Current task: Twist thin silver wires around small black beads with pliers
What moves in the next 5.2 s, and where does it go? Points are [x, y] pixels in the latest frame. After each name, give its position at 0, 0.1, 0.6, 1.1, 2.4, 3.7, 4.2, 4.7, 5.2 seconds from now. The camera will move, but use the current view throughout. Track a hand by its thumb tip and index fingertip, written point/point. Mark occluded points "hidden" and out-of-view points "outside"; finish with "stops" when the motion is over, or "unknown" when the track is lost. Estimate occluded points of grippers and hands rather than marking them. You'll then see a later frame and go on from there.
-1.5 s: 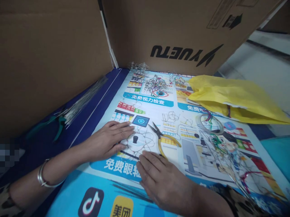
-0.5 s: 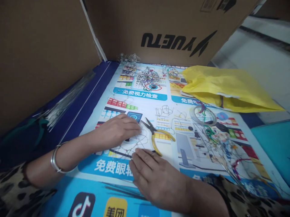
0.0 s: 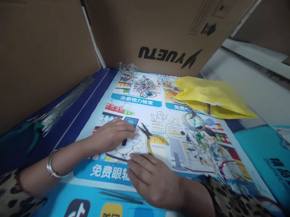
small bent silver wire piece: hidden hidden hidden hidden [168, 124] [144, 150] [139, 157] [141, 147] [138, 153]
left hand: [127, 135]/[136, 137] [123, 132]/[134, 132] [122, 133]/[124, 129] [120, 132]/[121, 132] [116, 126]/[119, 124] [143, 153]/[140, 161] [144, 158]/[141, 162] [145, 150]/[138, 161] [142, 156]/[137, 163]
right hand: [134, 183]/[127, 173] [138, 179]/[131, 170] [147, 152]/[146, 137] [156, 137]/[153, 131] [171, 124]/[171, 127] [146, 157]/[150, 158] [142, 153]/[140, 147] [143, 144]/[145, 147] [142, 153]/[142, 153]

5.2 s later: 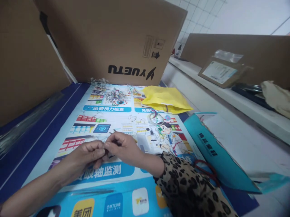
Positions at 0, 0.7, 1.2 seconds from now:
small bent silver wire piece: [105, 146] [116, 141] [128, 128]
left hand: [108, 147]/[106, 156] [92, 127]/[91, 131] [93, 129]/[91, 132]
right hand: [106, 144]/[108, 146] [116, 136]/[117, 138] [127, 126]/[128, 128]

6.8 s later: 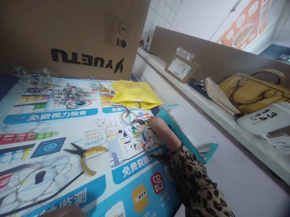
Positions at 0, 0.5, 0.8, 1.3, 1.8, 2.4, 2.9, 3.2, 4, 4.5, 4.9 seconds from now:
silver wire flower frame: [40, 180] [40, 180] [40, 180] [51, 174] [60, 169] [65, 163] [63, 166] [59, 167] [58, 169] stops
right hand: [151, 123]/[150, 125] [151, 123]/[151, 124] [152, 124]/[150, 126] [86, 158]/[89, 161] [42, 161]/[42, 163] [37, 162]/[53, 155] [37, 164]/[52, 157] [18, 177]/[38, 168] [74, 145]/[74, 146] [109, 123]/[108, 125] [108, 124]/[107, 126]

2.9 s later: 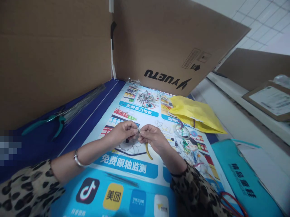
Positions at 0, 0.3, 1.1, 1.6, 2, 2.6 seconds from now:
right hand: [141, 132]/[142, 132] [138, 134]/[140, 134] [148, 132]/[148, 132] [166, 128]/[164, 129] [165, 129]/[163, 129] [157, 122]/[157, 121]

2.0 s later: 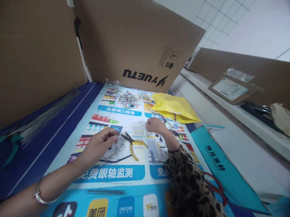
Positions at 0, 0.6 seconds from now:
right hand: [149, 126]/[147, 127] [140, 122]/[140, 121]

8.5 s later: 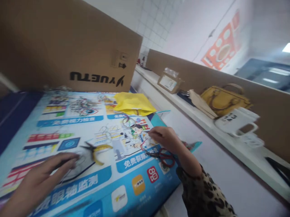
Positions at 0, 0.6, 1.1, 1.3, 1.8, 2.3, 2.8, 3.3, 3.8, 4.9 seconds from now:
silver wire flower frame: [75, 165] [50, 181] [56, 172] [58, 170] [56, 172] [59, 170] [56, 170] [56, 170] [56, 170] [59, 170]
left hand: [76, 163]/[79, 159] [69, 167]/[76, 167] [65, 162]/[71, 160] [64, 158]/[67, 156] [64, 155]/[62, 159] [63, 154]/[65, 156] [63, 155]/[60, 158] [64, 155]/[59, 159] [55, 148]/[63, 150] [64, 155]/[63, 158]
right hand: [151, 134]/[150, 136] [86, 151]/[87, 155] [77, 152]/[77, 153] [72, 153]/[75, 150] [67, 153]/[72, 151] [71, 153]/[75, 152] [67, 154]/[74, 151] [67, 155]/[73, 153] [69, 152]/[75, 151] [71, 151]/[74, 152]

